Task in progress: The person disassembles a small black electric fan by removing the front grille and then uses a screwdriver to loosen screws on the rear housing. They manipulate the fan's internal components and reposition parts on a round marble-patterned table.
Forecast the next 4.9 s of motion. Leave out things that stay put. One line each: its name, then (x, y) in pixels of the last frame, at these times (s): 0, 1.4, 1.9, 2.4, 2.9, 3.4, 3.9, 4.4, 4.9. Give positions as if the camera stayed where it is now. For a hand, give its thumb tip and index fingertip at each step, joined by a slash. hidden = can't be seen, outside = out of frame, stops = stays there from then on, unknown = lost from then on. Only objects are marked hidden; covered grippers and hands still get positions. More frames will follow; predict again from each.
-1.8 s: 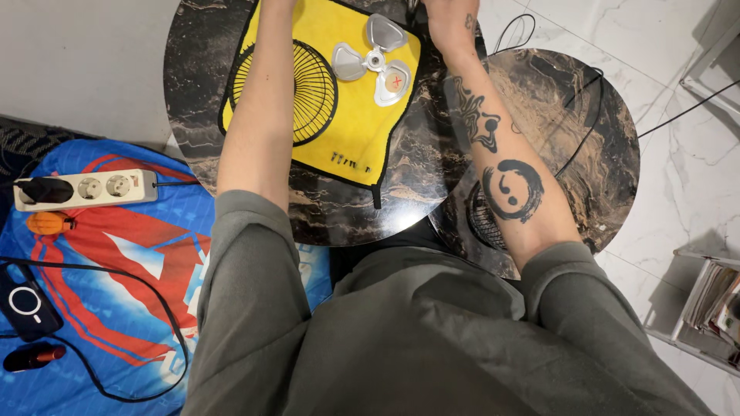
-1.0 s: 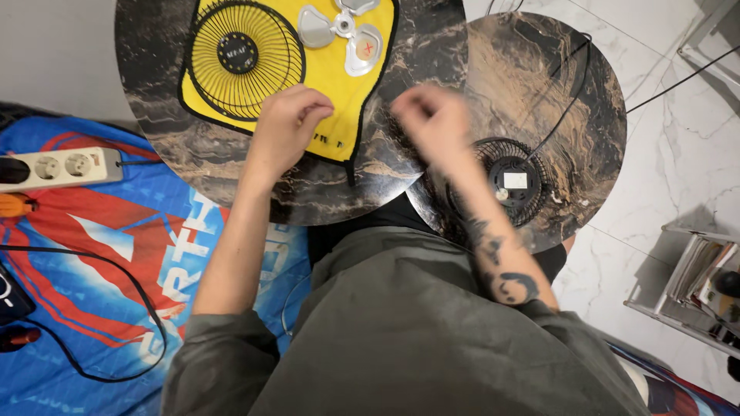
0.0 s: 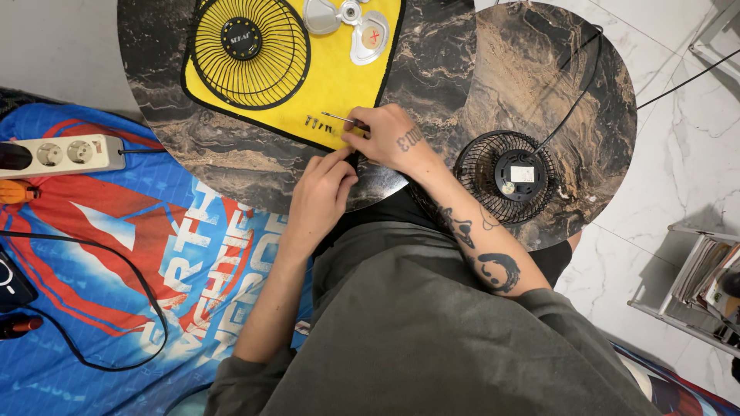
red and black screwdriver: (356, 124) (360, 129) (401, 122) (478, 142) (544, 163) (619, 232) (581, 242) (564, 232) (590, 210)
black fan rear grille with motor housing: (508, 176) (508, 176) (508, 176) (508, 176) (508, 176) (524, 187) (521, 193) stops
left hand: (354, 179)/(349, 174) (356, 184)/(349, 180) (346, 153)/(345, 151) (356, 114)/(352, 110) (333, 93)/(336, 87) (489, 185)/(500, 150) (501, 230)/(519, 164) stops
right hand: (348, 135)/(351, 125) (352, 140)/(357, 128) (382, 126)/(388, 114) (447, 142)/(453, 136) (521, 158)/(523, 147) (625, 230)/(645, 223) (578, 243)/(576, 230) (550, 225)/(552, 218) (573, 205)/(574, 198)

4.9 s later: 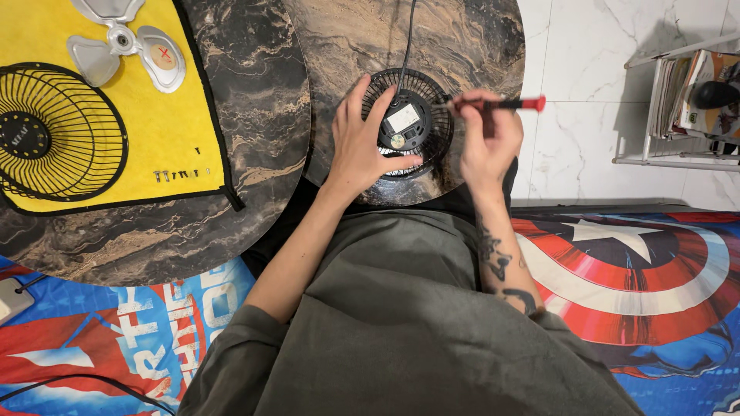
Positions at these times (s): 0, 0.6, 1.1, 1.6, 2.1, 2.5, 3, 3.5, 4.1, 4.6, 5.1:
red and black screwdriver: (488, 104) (465, 79) (453, 72) (430, 82) (437, 59) (438, 69) (442, 70) (391, 72) (448, 117) (424, 140) (458, 97)
left hand: (419, 166)/(392, 87) (419, 166)/(393, 89) (419, 166)/(393, 90) (420, 107)/(406, 57) (446, 73)/(452, 60) (434, 77)/(446, 66) (436, 72)/(442, 67) (433, 70)/(424, 66) (453, 97)/(459, 61) (429, 147)/(443, 56) (396, 91)/(365, 61)
right hand: (468, 108)/(466, 98) (444, 86)/(444, 76) (427, 84)/(435, 74) (422, 93)/(423, 87) (413, 100)/(426, 82) (389, 123)/(418, 77) (389, 123)/(413, 82) (391, 125)/(416, 74) (495, 93)/(452, 93) (429, 140)/(419, 152) (455, 108)/(442, 102)

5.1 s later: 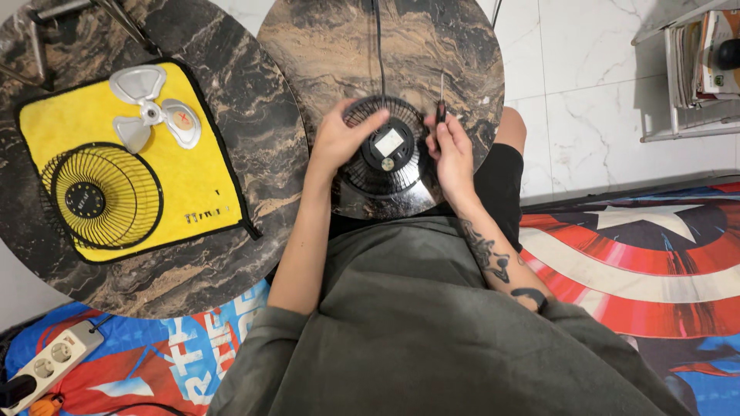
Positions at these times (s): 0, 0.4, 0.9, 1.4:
red and black screwdriver: (441, 113) (444, 109) (426, 141) (426, 143)
black fan rear grille with motor housing: (383, 144) (378, 101) (386, 109) (385, 106)
left hand: (382, 119)/(353, 98) (363, 90)/(346, 91) (371, 90)/(354, 105) (371, 90)/(350, 109)
right hand: (440, 123)/(428, 120) (443, 122)/(437, 106) (426, 147)/(429, 129) (425, 148)/(428, 129)

